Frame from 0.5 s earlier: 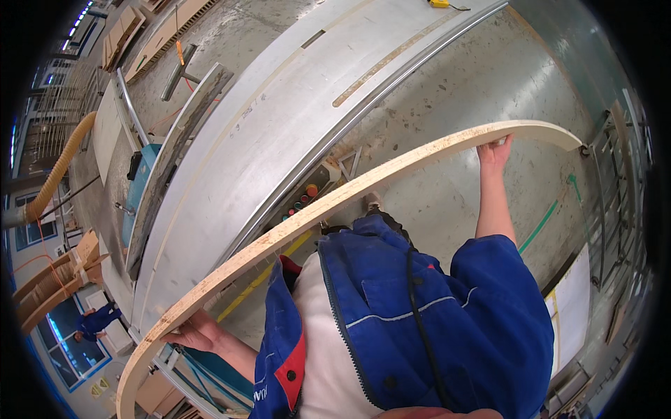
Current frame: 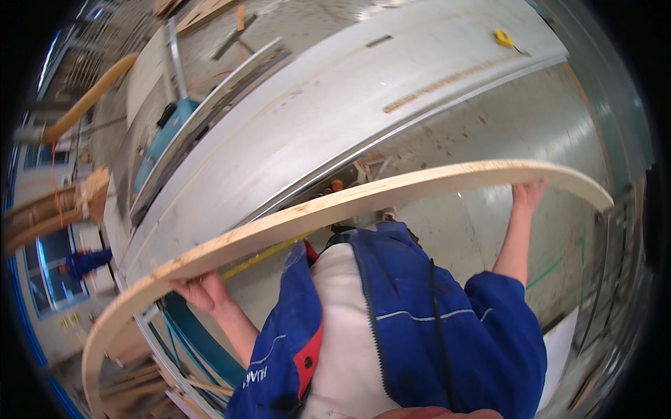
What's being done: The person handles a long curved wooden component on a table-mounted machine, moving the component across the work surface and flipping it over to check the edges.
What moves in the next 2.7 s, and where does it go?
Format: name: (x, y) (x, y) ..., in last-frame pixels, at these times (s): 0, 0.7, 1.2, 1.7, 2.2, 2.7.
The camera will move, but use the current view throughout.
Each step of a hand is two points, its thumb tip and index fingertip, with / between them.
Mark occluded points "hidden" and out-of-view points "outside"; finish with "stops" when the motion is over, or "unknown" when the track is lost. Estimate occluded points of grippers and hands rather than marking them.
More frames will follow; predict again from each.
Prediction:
long light wooden board: (330, 207) (280, 203) (297, 174) (368, 82) (378, 77) (370, 97)
left hand: (169, 285)/(170, 263) (222, 233)/(228, 219) (239, 203)/(248, 190) (241, 185)/(251, 178) (294, 198)/(301, 198) (367, 215)/(368, 218)
right hand: (546, 176)/(535, 164) (577, 124)/(567, 117) (588, 65)/(583, 59) outside (499, 1)/(494, 2) (496, 14)/(491, 16)

